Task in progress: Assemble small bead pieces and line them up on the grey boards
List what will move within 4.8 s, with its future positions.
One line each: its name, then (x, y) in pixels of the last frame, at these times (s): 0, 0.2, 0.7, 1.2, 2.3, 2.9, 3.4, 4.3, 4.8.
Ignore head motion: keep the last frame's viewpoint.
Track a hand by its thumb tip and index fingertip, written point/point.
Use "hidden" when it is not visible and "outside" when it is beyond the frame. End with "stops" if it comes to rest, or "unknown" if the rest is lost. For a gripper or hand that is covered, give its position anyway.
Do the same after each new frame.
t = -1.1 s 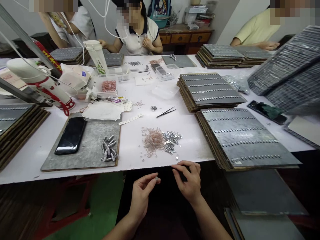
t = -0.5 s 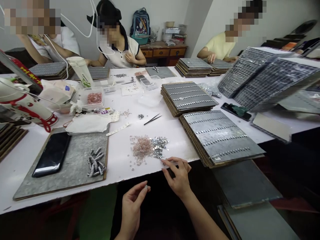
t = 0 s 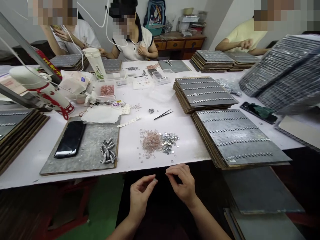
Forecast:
small silver bead cap: (156, 180) (156, 180) (155, 181) (154, 181) (297, 152) (279, 153) hidden hidden hidden
small silver disc: (166, 173) (159, 182) hidden hidden hidden hidden hidden hidden hidden
right hand: (169, 173)/(167, 174) (160, 181)/(162, 183) (154, 181)/(158, 183) (155, 181)/(156, 181) (291, 153)/(283, 155) (285, 151)/(277, 153) (227, 148)/(231, 144) (148, 174)/(143, 162) (153, 170)/(151, 158)

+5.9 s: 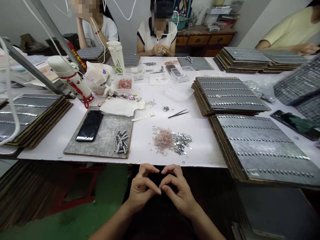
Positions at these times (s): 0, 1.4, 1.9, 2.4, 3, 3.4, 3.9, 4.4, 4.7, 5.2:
small translucent pink bead: (160, 189) hidden (188, 154) (188, 149) (188, 148) (188, 148) (189, 164) (165, 179) hidden hidden
small silver bead cap: hidden hidden hidden (118, 155) (118, 156) (116, 161) (172, 189) (164, 180) stops
left hand: (159, 189)/(160, 194) (116, 156)/(116, 154) (118, 151)/(117, 148) (118, 157)/(119, 155) (118, 158)/(119, 158) (116, 164)/(117, 164) (172, 187)/(172, 188) (162, 176)/(165, 176) (164, 178)/(165, 176) (163, 176)/(163, 174)

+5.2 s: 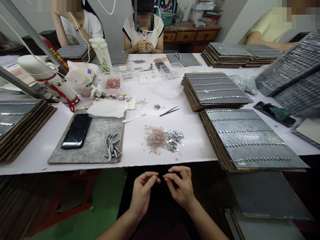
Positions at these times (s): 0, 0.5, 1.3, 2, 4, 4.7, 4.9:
left hand: (156, 176)/(157, 174) (157, 178)/(157, 173) (156, 181)/(158, 177) (156, 184)/(158, 178) (148, 162)/(143, 150) (144, 174)/(149, 177) (146, 176)/(150, 181)
right hand: (170, 175)/(166, 176) (178, 163)/(176, 161) (157, 180)/(161, 183) (159, 178)/(161, 178) (230, 152)/(234, 149) (153, 175)/(148, 168) (156, 174)/(153, 174)

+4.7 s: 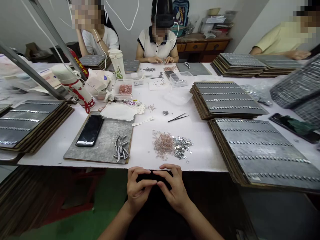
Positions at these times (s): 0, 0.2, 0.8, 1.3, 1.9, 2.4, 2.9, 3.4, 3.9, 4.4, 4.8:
small translucent pink bead: hidden (158, 183) (166, 172) (162, 185) (161, 181) (161, 180) (167, 180) (164, 182) hidden hidden hidden
small silver bead cap: hidden hidden hidden hidden (118, 159) (125, 167) (166, 187) (163, 183) stops
left hand: (151, 178)/(156, 182) (152, 181)/(157, 185) (153, 184)/(157, 189) (134, 171)/(138, 171) (116, 163)/(118, 163) (123, 170)/(126, 169) (166, 187)/(166, 187) (161, 179)/(163, 178) stops
right hand: (159, 180)/(155, 173) (163, 179)/(159, 180) (171, 179)/(167, 173) (165, 182)/(164, 183) (164, 179)/(164, 179) (164, 178)/(164, 178) (172, 178)/(170, 179) (170, 181)/(167, 183) (168, 180)/(165, 182) (170, 181)/(167, 181) (170, 181)/(168, 181)

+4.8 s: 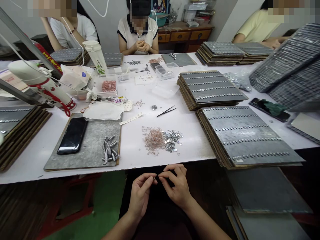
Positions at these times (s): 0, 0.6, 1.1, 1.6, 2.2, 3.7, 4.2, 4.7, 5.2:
small silver bead cap: (156, 178) (156, 179) (157, 178) (157, 179) (156, 182) (302, 153) hidden hidden hidden
left hand: (153, 177)/(154, 174) (153, 177)/(154, 174) (155, 177)/(154, 173) (156, 179)/(155, 174) (154, 184)/(157, 179) unknown
right hand: (163, 175)/(160, 176) (163, 177)/(160, 177) (178, 161)/(178, 153) (170, 172)/(169, 173) (155, 183)/(159, 185) (304, 153)/(297, 155) unknown

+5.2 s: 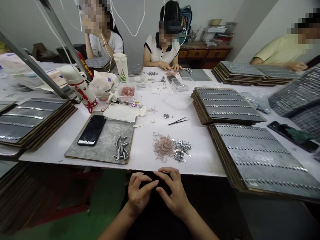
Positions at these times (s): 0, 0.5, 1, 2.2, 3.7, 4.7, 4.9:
small translucent pink bead: hidden (158, 183) (162, 180) (167, 181) (166, 185) hidden hidden
small silver bead cap: hidden hidden (116, 159) (167, 192) (165, 185) (164, 182) (163, 182)
left hand: (151, 182)/(158, 181) (150, 181)/(157, 180) (117, 160)/(115, 160) (168, 192)/(168, 191) (164, 185)/(166, 181) (164, 185)/(162, 177) (163, 185)/(162, 177)
right hand: (158, 187)/(155, 174) (163, 182)/(161, 184) (166, 180)/(166, 180) (172, 181)/(170, 182) (170, 185)/(168, 186) (184, 174)/(186, 164) (190, 175)/(187, 173)

